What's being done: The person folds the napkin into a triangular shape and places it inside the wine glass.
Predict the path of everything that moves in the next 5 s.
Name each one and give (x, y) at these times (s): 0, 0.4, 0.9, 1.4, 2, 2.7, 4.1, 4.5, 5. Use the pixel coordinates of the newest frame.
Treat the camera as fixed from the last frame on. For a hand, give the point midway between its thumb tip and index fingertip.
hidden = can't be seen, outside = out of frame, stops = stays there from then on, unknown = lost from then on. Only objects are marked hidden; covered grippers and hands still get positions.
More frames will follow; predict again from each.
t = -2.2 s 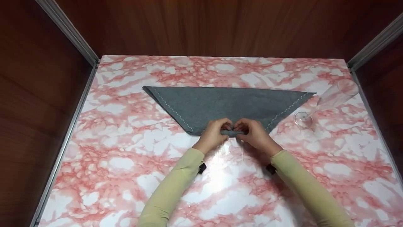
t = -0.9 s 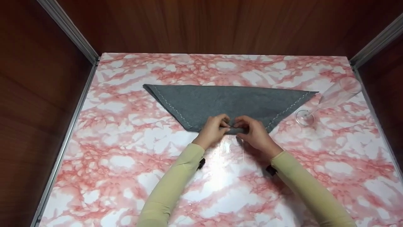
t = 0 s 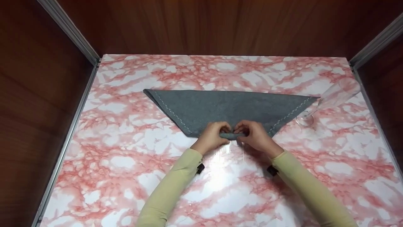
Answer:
left hand: (234, 134) (233, 134) (233, 132) (234, 131) (234, 128) stops

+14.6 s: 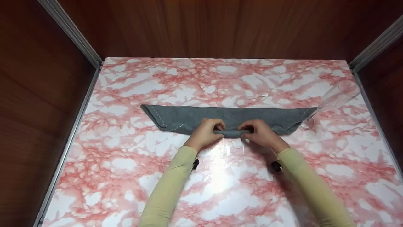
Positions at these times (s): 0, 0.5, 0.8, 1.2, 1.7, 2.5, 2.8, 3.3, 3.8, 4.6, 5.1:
left hand: (228, 131) (228, 128) (228, 127) (230, 128) (231, 125) (230, 121) (232, 122) (233, 126) (232, 124) (231, 121) (230, 120)
right hand: (242, 131) (240, 129) (239, 129) (239, 128) (239, 125) (238, 125) (238, 122) stops

